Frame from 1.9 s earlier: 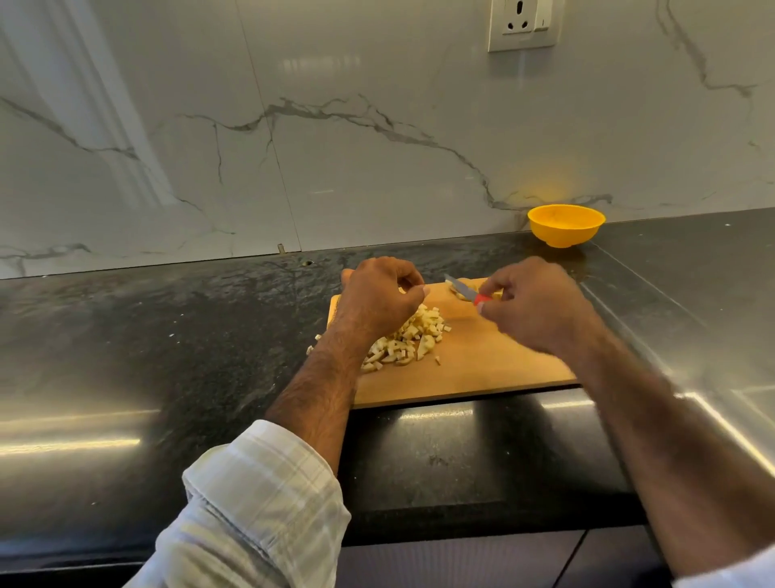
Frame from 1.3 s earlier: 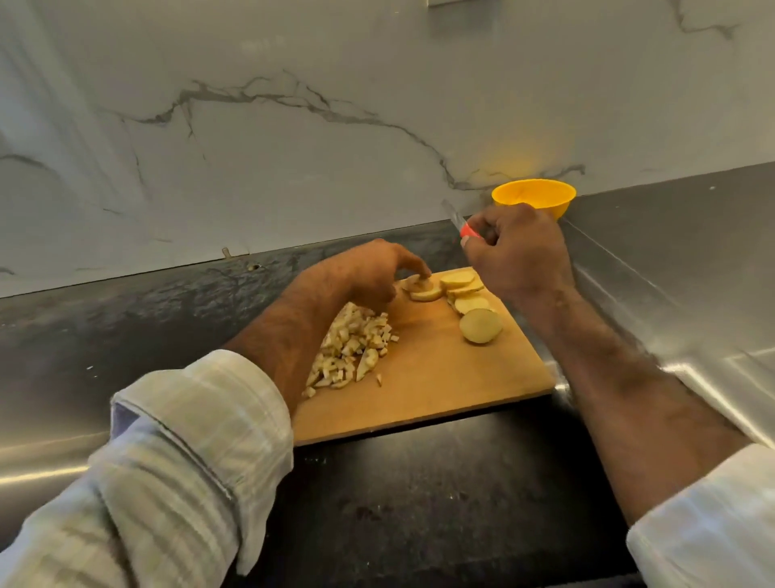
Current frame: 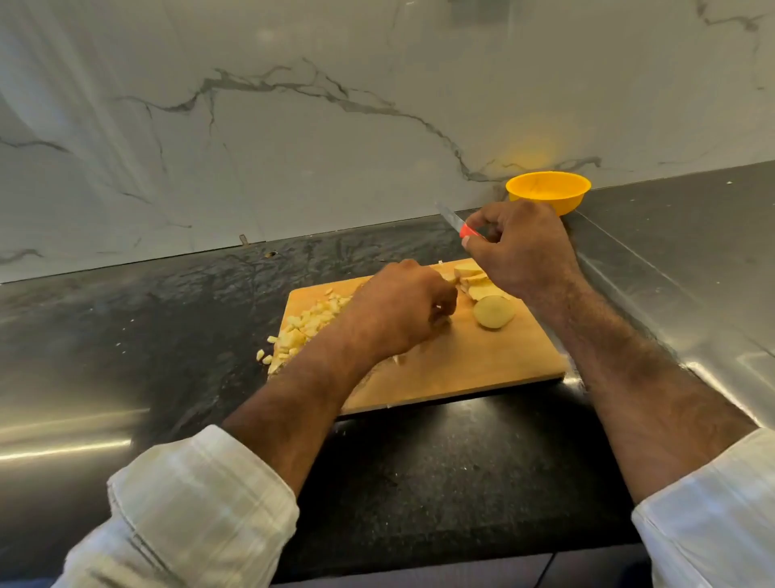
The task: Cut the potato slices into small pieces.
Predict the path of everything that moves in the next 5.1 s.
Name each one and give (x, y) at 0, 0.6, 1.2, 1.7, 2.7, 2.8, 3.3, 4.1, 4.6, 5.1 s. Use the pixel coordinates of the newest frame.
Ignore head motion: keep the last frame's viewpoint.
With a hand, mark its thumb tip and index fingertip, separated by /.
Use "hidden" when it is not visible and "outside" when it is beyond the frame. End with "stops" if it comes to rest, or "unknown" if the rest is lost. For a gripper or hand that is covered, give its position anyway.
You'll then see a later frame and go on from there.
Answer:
small knife with red handle: (464, 229) (475, 348) (464, 357) (450, 340) (442, 336) (442, 331) (437, 345) (428, 342) (438, 347) (423, 343)
potato slice: hidden hidden (437, 323) hidden hidden hidden hidden hidden (420, 323) hidden
left hand: (443, 312)/(453, 309) (445, 317)/(427, 315) (442, 315)/(438, 310) (443, 318)/(443, 315) (435, 323)/(445, 319) (433, 324)/(446, 321) (432, 322)/(439, 317) (423, 320)/(430, 295) (416, 319)/(426, 283) (416, 321)/(430, 287)
right hand: (464, 226)/(470, 215) (478, 353)/(473, 338) (463, 363)/(459, 361) (454, 364)/(454, 373) (438, 363)/(441, 356) (439, 357)/(441, 344) (433, 378)/(436, 382) (419, 392)/(423, 372) (426, 364)/(433, 354) (411, 394)/(419, 369)

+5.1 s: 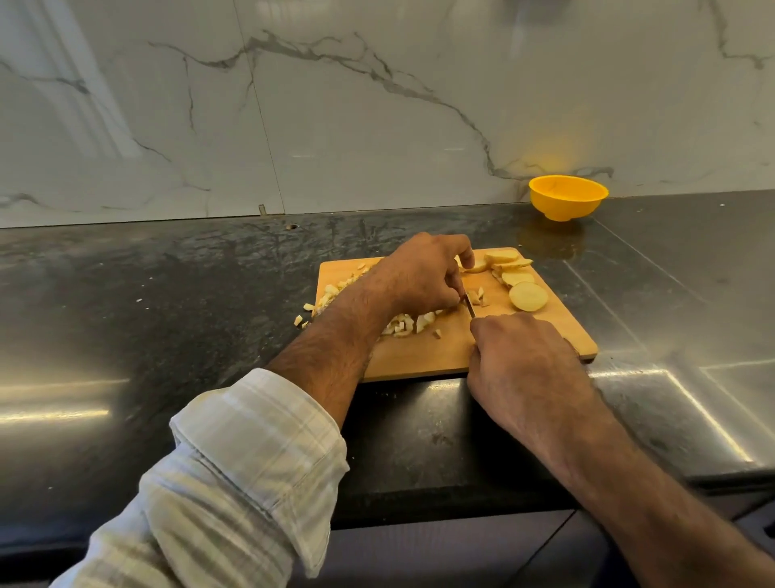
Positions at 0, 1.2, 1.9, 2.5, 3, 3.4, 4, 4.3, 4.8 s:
small knife with red handle: (473, 316) (518, 326) (527, 328) (511, 336) (500, 333) (489, 325) (485, 325) (493, 331) (487, 326)
left hand: (455, 299)/(471, 268) (476, 297)/(481, 282) (497, 295)/(489, 287) (471, 299)/(476, 293) (472, 299)/(474, 294) (472, 300)/(472, 296) (467, 297)/(468, 294) (470, 297)/(470, 293) (458, 295)/(465, 293)
right hand: (461, 363)/(465, 341) (513, 333)/(512, 307) (524, 335)/(519, 309) (508, 343)/(502, 316) (496, 351)/(491, 350) (488, 342)/(480, 326) (480, 338)/(475, 319) (491, 347)/(484, 327) (483, 329)/(476, 312)

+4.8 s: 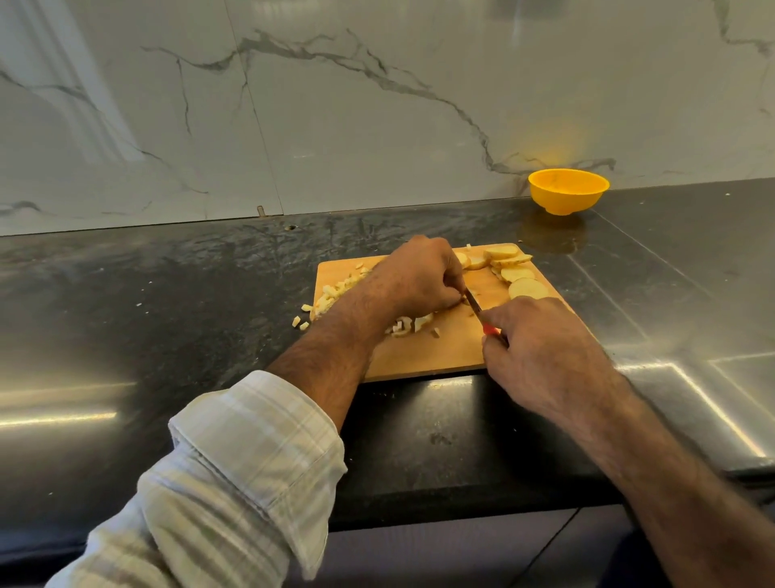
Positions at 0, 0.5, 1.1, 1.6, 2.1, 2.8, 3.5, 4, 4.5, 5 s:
small knife with red handle: (486, 324) (481, 323) (476, 312) (484, 315) (476, 314) (467, 320) (517, 224) (516, 230) (467, 328) (513, 323)
thin small potato slice: hidden hidden (456, 258) (456, 258) (456, 258) (456, 258) (466, 257) (466, 250) (437, 236) (472, 292)
thick small potato slice: hidden hidden (456, 263) (456, 263) (456, 263) (456, 263) (467, 259) (472, 251) (439, 241) (472, 297)
left hand: (457, 292)/(463, 291) (464, 289)/(464, 291) (426, 245)/(416, 250) (440, 240)/(421, 252) (459, 274)/(433, 249) (426, 240)/(410, 228) (470, 265)/(471, 234) (474, 259)/(472, 222) (451, 246)/(443, 218) (481, 301)/(473, 285)
right hand: (481, 327)/(475, 309) (480, 338)/(470, 320) (477, 316)/(471, 292) (485, 320)/(476, 299) (470, 335)/(466, 307) (464, 324)/(462, 303) (519, 226)/(522, 227) (519, 237)/(518, 235) (469, 335)/(466, 319) (506, 332)/(509, 303)

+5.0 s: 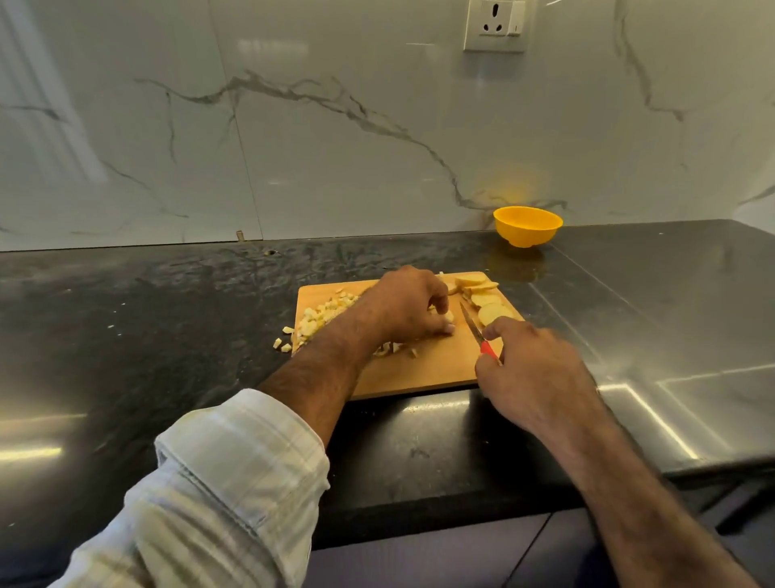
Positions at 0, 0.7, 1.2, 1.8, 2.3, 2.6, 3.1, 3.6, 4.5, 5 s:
small knife with red handle: (483, 343) (471, 343) (477, 340) (481, 342) (480, 346) (476, 357) (476, 364) (479, 344) (460, 339) (454, 347)
thin small potato slice: (446, 315) (444, 318) (444, 314) (443, 315) (433, 295) (423, 269) (437, 294) (443, 318) stops
thick small potato slice: (447, 319) (449, 321) (453, 317) (467, 314) (469, 305) stops
left hand: (454, 324)/(447, 309) (443, 317)/(451, 308) (447, 321)/(453, 298) (443, 323)/(452, 293) (435, 308)/(444, 285) (424, 276)/(425, 258) (429, 288)/(437, 280) (435, 312)/(440, 310) (439, 320)/(443, 318) (433, 319)/(435, 318)
right hand: (477, 351)/(479, 325) (467, 352)/(467, 327) (474, 348)/(478, 311) (477, 347)/(481, 312) (482, 356)/(478, 322) (480, 364)/(470, 336) (478, 368)/(469, 340) (480, 348)/(473, 328) (454, 353)/(451, 337) (449, 361)/(445, 355)

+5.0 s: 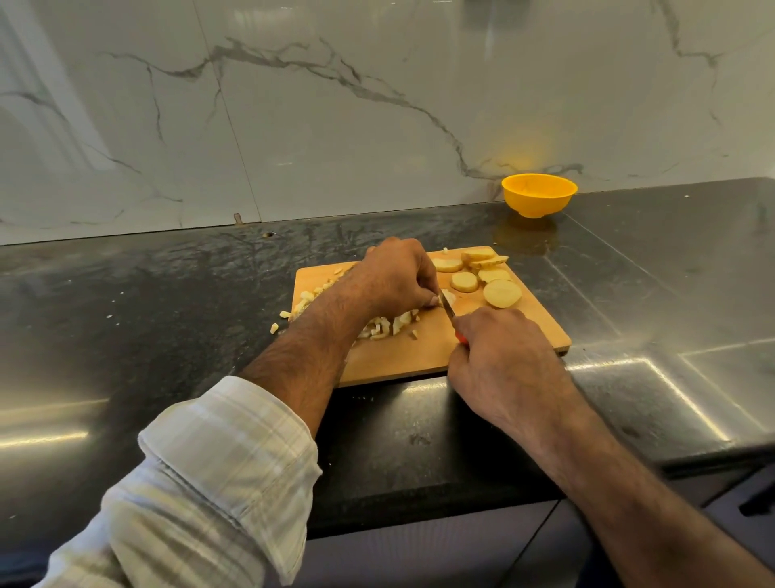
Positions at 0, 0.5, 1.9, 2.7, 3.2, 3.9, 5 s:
small knife with red handle: (457, 327) (461, 338) (495, 332) (484, 335) (470, 328) (459, 324) (466, 330)
left hand: (435, 298)/(437, 298) (439, 298)/(437, 297) (440, 293)/(449, 287) (445, 297)/(453, 288) (442, 300)/(450, 296) (436, 300)/(443, 294) (429, 297)/(437, 290)
right hand: (451, 343)/(447, 336) (461, 355)/(456, 348) (491, 348)/(481, 314) (479, 347)/(473, 315) (471, 338)/(460, 327) (456, 335)/(451, 321) (460, 343)/(455, 322)

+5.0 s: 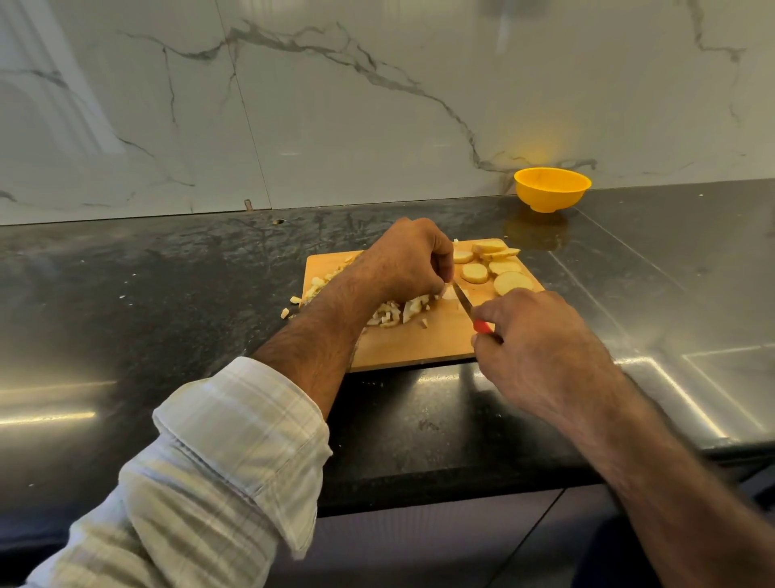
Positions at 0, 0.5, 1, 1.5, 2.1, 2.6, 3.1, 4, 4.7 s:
small knife with red handle: (477, 320) (475, 334) (460, 317) (466, 298) (506, 336) (480, 321) (507, 318) (487, 312) (490, 302)
thick small potato slice: (475, 273) (475, 273) (475, 273) (475, 273) (477, 274) (477, 269) (478, 273) (455, 285) (455, 285)
left hand: (439, 287)/(448, 280) (441, 290)/(448, 284) (431, 234)/(422, 239) (434, 234)/(423, 240) (462, 280)/(490, 262) (424, 229)/(437, 228) (463, 278)/(489, 261) (462, 246)/(451, 251) (368, 262)/(387, 261)
right hand: (471, 332)/(466, 312) (474, 346)/(466, 325) (459, 326)/(455, 305) (462, 305)/(459, 275) (501, 336)/(500, 308) (473, 324)/(472, 299) (499, 322)/(503, 295) (482, 319)/(484, 290) (488, 312)/(489, 284)

